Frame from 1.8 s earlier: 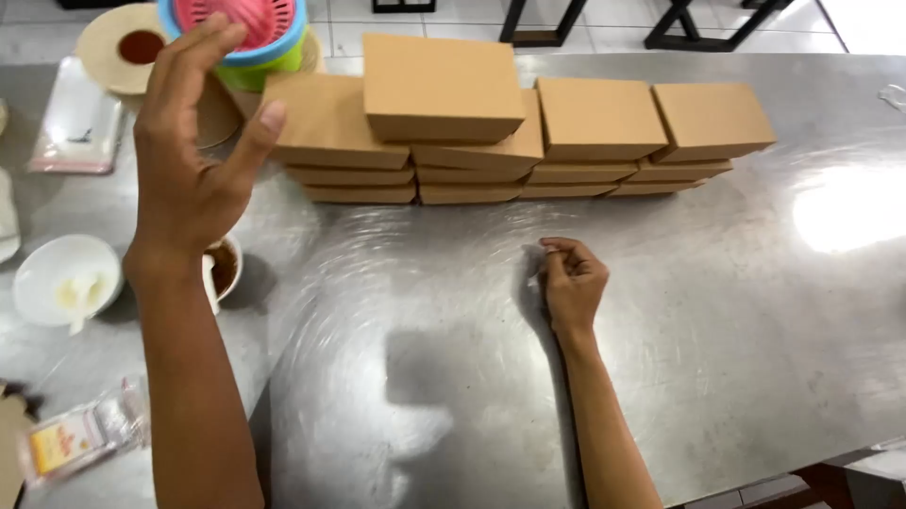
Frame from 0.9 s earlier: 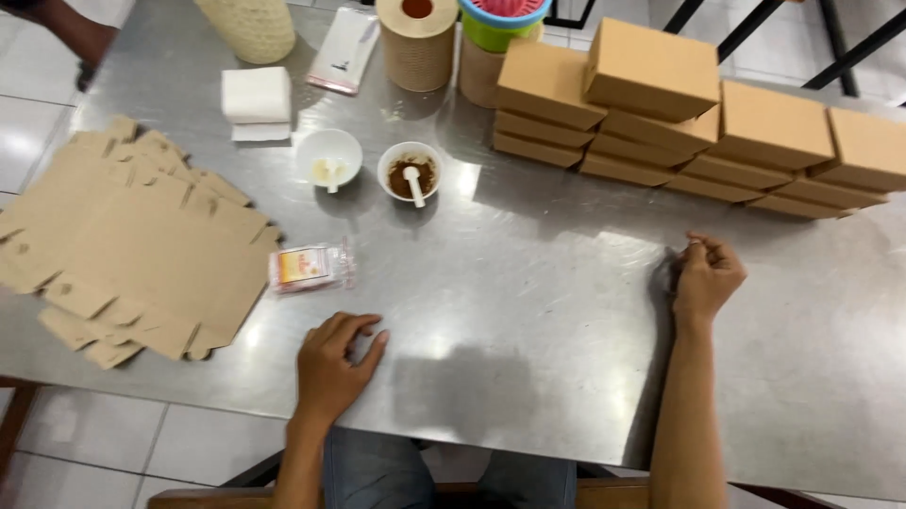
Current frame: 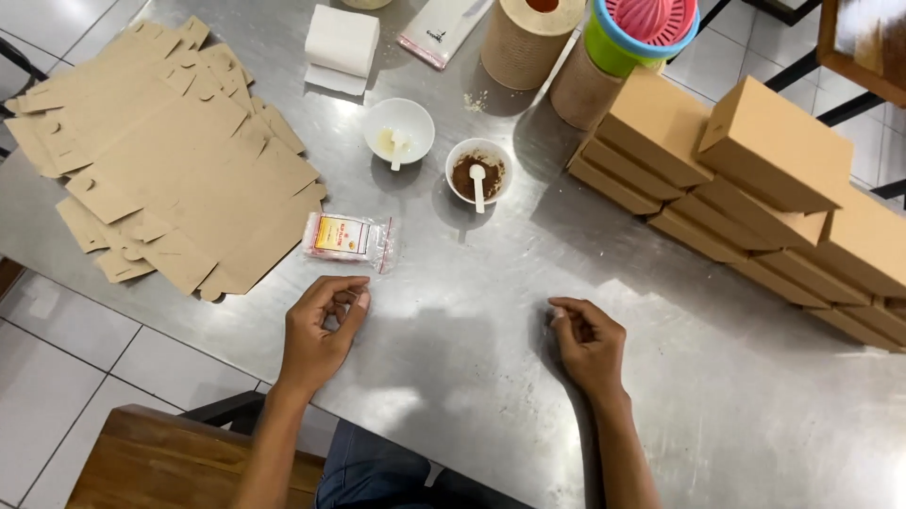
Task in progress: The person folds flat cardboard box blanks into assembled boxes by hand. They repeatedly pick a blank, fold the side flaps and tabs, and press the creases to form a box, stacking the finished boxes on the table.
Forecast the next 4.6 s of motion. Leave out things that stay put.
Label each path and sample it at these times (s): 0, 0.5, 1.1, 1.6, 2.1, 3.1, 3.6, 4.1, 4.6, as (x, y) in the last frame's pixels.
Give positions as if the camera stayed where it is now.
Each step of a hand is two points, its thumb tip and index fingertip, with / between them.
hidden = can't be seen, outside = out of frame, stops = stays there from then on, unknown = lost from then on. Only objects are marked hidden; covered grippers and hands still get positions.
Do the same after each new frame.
flat cardboard box blank: (198, 191) (198, 191) (208, 185) (208, 183) (221, 193) (476, 342) (534, 410) (497, 358) (482, 354)
small plastic packet with orange label: (348, 239) (354, 234) (370, 196) (372, 172) (378, 181) stops
left hand: (364, 296)/(368, 280) (346, 259)/(348, 233) (288, 257)/(256, 219) (236, 224)/(235, 219) (236, 239)/(238, 234) (547, 467)/(557, 452) (471, 489)/(486, 485) (426, 338)/(442, 316) (472, 421)/(477, 344)
right hand: (560, 313)/(551, 304) (474, 298)/(467, 296) (371, 214)/(371, 206) (371, 211)/(374, 191) (417, 348)/(405, 339) (618, 410)/(597, 392) (647, 443)/(640, 447) (617, 449)/(625, 433) (594, 448)/(609, 430)

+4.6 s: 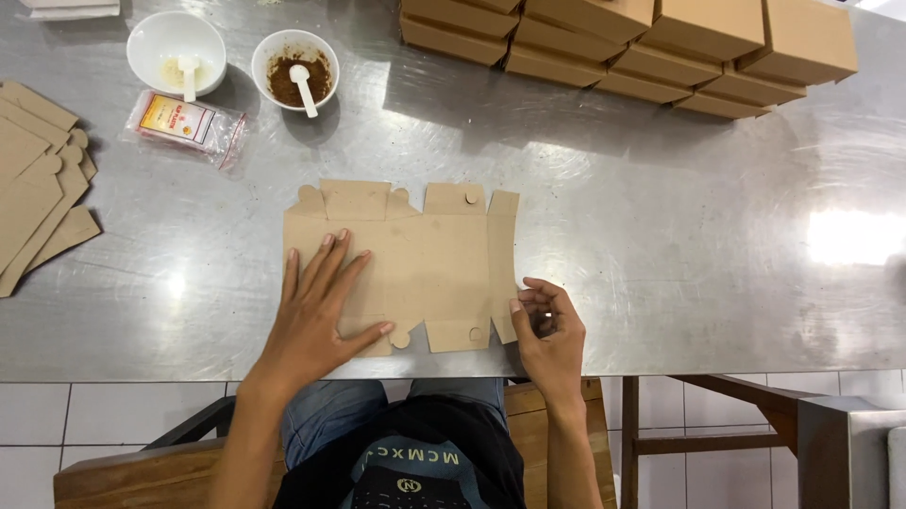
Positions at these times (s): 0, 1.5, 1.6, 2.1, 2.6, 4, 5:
flat cardboard box blank: (401, 269) (371, 264) stops
left hand: (394, 329)/(371, 257) (458, 293)/(461, 248) (459, 293)/(461, 249) (458, 294)/(462, 246) (459, 294)/(458, 245) (457, 295)/(455, 242) (455, 291)/(452, 236)
right hand: (514, 304)/(524, 283) (466, 309)/(509, 233) (465, 301)/(508, 225) (470, 246)/(510, 179) (469, 216)/(504, 158) (466, 320)/(504, 249) (459, 240)/(500, 171)

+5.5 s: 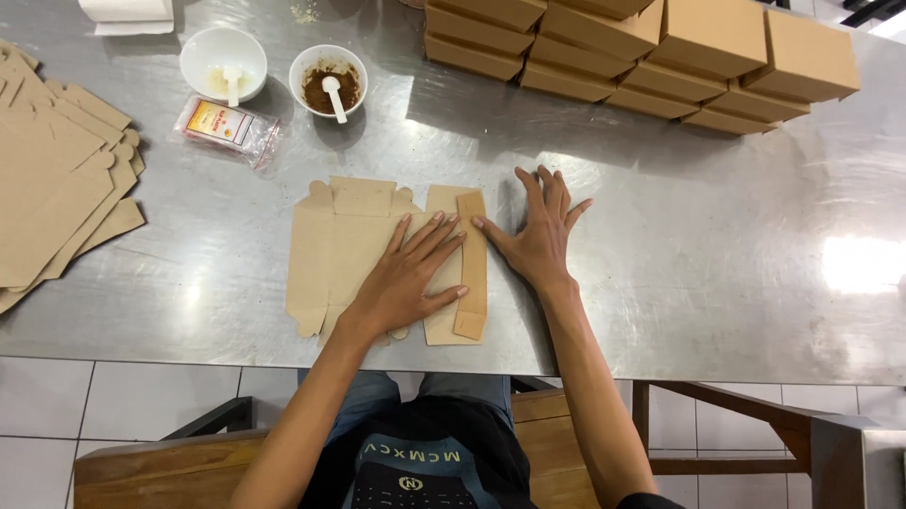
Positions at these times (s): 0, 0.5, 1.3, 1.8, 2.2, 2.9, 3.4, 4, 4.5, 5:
left hand: (468, 291)/(465, 238) (470, 320)/(468, 278) (383, 435)/(374, 434) (410, 424)/(400, 422) (438, 400)/(424, 402) (470, 276)/(475, 239) stops
right hand: (475, 221)/(515, 169) (478, 287)/(519, 225) (479, 277)/(510, 226) (478, 278)/(510, 227) (479, 278)/(513, 227) (483, 304)/(519, 241) (480, 244)/(516, 183) (482, 227)/(519, 174) (480, 269)/(514, 208) (479, 305)/(518, 240)

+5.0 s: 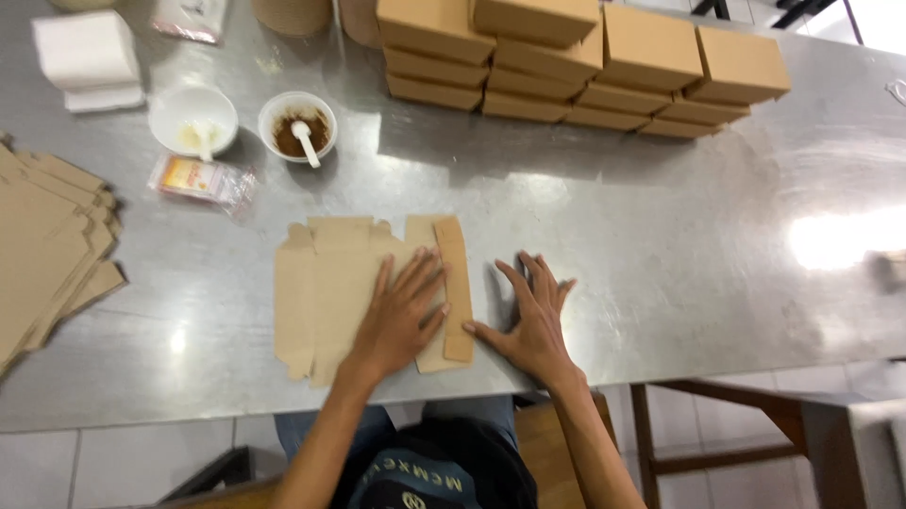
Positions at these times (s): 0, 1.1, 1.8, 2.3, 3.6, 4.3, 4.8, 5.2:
right hand: (464, 330)/(495, 262) (456, 247)/(484, 199) (464, 301)/(492, 250) (467, 333)/(499, 275) (461, 248)/(486, 199) (463, 295)/(489, 241) (467, 330)/(491, 271) (465, 322)/(491, 265)

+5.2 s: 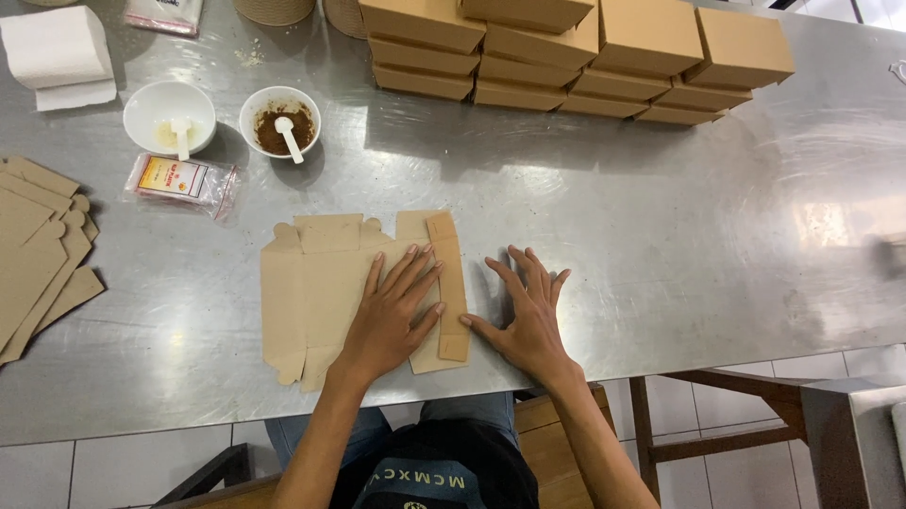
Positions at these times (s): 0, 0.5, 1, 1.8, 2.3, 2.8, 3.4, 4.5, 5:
right hand: (460, 320)/(485, 261) (455, 271)/(482, 216) (453, 238)/(477, 190) (457, 268)/(479, 219) (457, 295)/(480, 243) (458, 325)/(480, 264) (454, 260)/(472, 208) (456, 294)/(479, 240) (461, 331)/(483, 273)

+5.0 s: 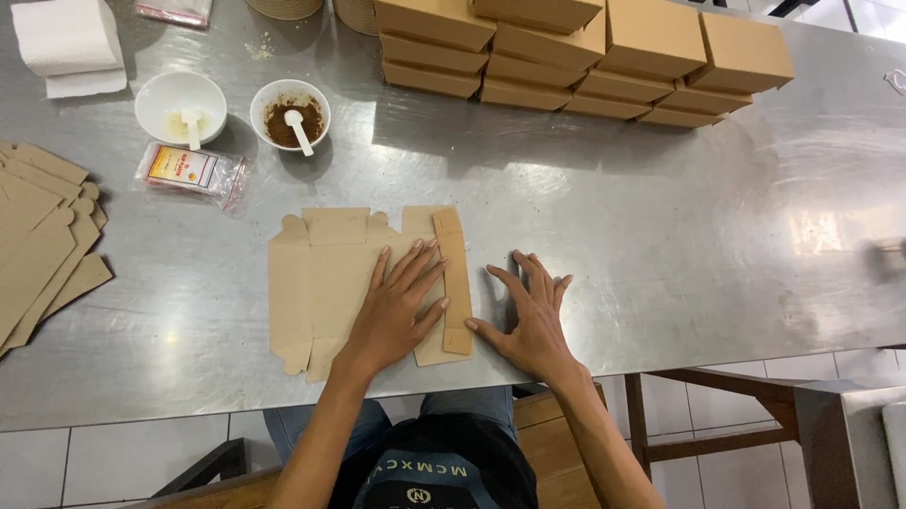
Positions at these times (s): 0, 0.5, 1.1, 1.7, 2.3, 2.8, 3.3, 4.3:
flat cardboard box blank: (369, 290) (373, 292) (377, 289) (363, 285) (366, 306) (354, 304) stops
left hand: (451, 298)/(449, 263) (310, 276)/(285, 248) (287, 276)/(264, 249) (183, 326)/(215, 312) (393, 334)/(402, 296) (456, 370)/(446, 279) (430, 349)/(433, 294) (432, 349)/(431, 294)
right hand: (465, 324)/(486, 268) (453, 291)/(479, 256) (481, 276)/(475, 244) (500, 279)/(507, 270) (485, 320)/(479, 303) (460, 326)/(452, 290) (445, 343)/(469, 288) (446, 260)/(471, 206)

